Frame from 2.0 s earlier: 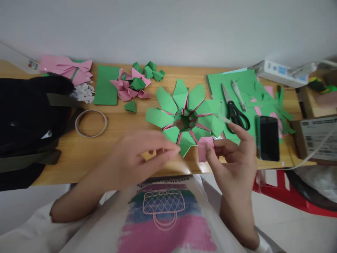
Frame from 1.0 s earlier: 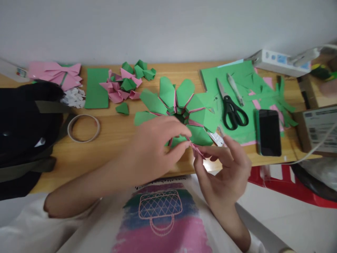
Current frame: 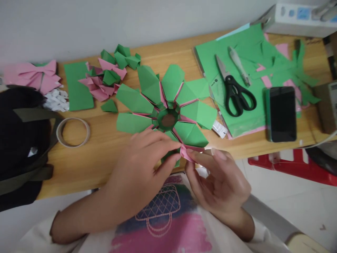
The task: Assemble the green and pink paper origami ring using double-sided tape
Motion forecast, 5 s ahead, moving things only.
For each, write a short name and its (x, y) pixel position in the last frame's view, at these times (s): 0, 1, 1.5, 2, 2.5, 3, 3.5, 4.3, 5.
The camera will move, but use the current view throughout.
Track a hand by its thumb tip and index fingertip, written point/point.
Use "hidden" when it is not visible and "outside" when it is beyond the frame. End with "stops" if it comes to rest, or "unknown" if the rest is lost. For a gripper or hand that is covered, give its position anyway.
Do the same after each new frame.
folded pink paper unit: (185, 153) (182, 154) (183, 153) (183, 153) (181, 152) (178, 152) (177, 150) (177, 153) (177, 154)
short strip of white double-sided tape: (209, 151) (200, 138) (219, 141) (220, 141) (221, 141) (207, 140) (204, 141) (180, 156) (181, 153)
left hand: (178, 150)/(182, 150) (177, 149)/(180, 156) (174, 147)/(179, 155) (175, 147)/(178, 154) (174, 147)/(175, 153) (173, 148)/(176, 153) (170, 153)/(175, 159) (170, 152)/(172, 159) (168, 152)/(171, 160)
right hand: (191, 161)/(215, 140) (189, 162)/(212, 142) (189, 162)/(225, 136) unknown

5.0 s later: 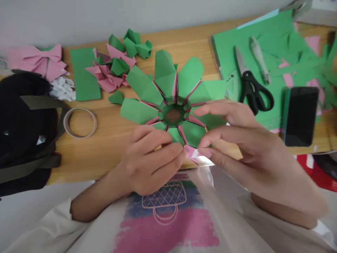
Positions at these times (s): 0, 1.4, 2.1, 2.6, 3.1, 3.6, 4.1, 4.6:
green and pink origami ring: (173, 112) (173, 112) (168, 109) (157, 101) (148, 111) (147, 114) (154, 140) (148, 139)
folded pink paper unit: (191, 154) (187, 156) hidden hidden (133, 154) (119, 147) (104, 149) (108, 147)
short strip of white double-sided tape: (195, 153) (182, 154) hidden hidden (128, 143) (117, 136) (107, 139) (111, 139)
left hand: (181, 151)/(183, 159) (175, 153)/(177, 158) (184, 149)/(180, 155) (161, 139)/(156, 148) (98, 160)/(102, 151) (114, 147)/(125, 145) (105, 145)/(112, 152) (104, 140)/(115, 145)
right hand: (203, 147)/(199, 155) (196, 147)/(185, 140) (196, 149)/(182, 148) (167, 148)/(158, 138) (173, 123)/(165, 112) unknown

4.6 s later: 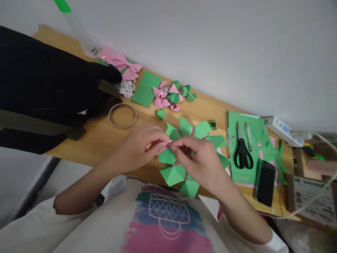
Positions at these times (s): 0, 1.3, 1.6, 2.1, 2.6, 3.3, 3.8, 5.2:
short strip of white double-sided tape: (168, 142) hidden hidden (173, 144) (173, 144) (176, 145) stops
left hand: (167, 141)/(168, 147) (170, 145)/(172, 150) (171, 145)/(173, 151) (172, 142)/(171, 149) (171, 142)/(172, 150) (171, 145)/(175, 153) stops
right hand: (174, 148)/(169, 151) (175, 147)/(172, 155) (177, 149)/(173, 157) (176, 148)/(173, 156) (175, 146)/(172, 155) (175, 149)/(174, 159) stops

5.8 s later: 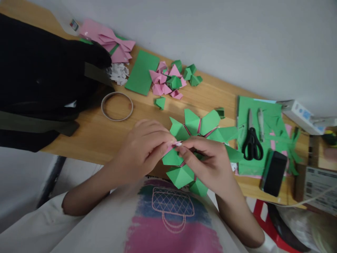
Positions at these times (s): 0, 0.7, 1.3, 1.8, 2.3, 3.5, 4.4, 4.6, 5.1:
green and pink origami ring: (198, 150) (199, 153) (194, 157) (195, 157) (195, 158) (195, 154) (196, 153) (196, 155) (198, 153)
short strip of white double-sided tape: (177, 143) (160, 87) hidden hidden hidden hidden hidden hidden hidden
left hand: (171, 141)/(174, 150) (169, 139)/(173, 141) (169, 140)/(171, 146) (162, 137)/(169, 142) (165, 139)/(170, 146) (165, 132)/(168, 140) (167, 138)/(170, 146) (166, 139)/(169, 146) (161, 141)/(168, 146)
right hand: (180, 149)/(178, 158) (164, 87)/(166, 97) (95, 49)/(105, 52) (173, 125)/(177, 135) (175, 140)/(178, 150) (177, 140)/(174, 138) (177, 144)/(177, 144) (181, 140)/(180, 143) (178, 132)/(162, 127)

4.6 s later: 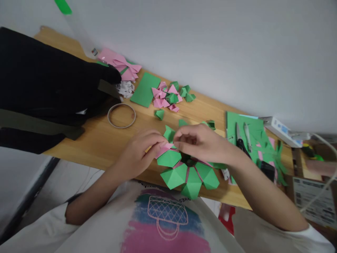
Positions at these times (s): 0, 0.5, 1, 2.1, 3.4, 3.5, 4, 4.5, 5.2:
right hand: (177, 144)/(176, 147) (175, 138)/(161, 133) (180, 136)/(177, 130) (179, 136)/(178, 130) (176, 136)/(169, 131) (175, 136)/(169, 132) (176, 139)/(169, 135) (177, 141)/(164, 136) (176, 139)/(168, 137)

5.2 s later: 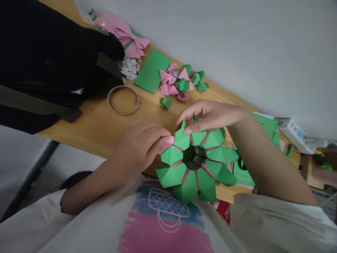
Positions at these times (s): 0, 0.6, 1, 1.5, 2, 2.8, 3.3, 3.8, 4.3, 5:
folded pink paper unit: (167, 143) (165, 145) (164, 144) (164, 143) (163, 145) (164, 147) (167, 143) (168, 140) (170, 139) (175, 142)
left hand: (169, 137)/(170, 143) (168, 135)/(170, 138) (168, 139)/(169, 141) (168, 138)/(167, 138) (167, 137)/(168, 136) (167, 138)/(169, 135) (173, 135)/(173, 133) (167, 130)/(165, 137) (167, 153)/(173, 137) (177, 139)/(183, 140)
right hand: (184, 135)/(174, 131) (181, 136)/(174, 132) (180, 134)/(172, 130) (179, 135)/(172, 130) (178, 134)/(173, 130) (178, 134)/(175, 132) (178, 141)/(177, 138) (183, 140)/(183, 137) (182, 142)/(190, 139) (200, 132)/(182, 125)

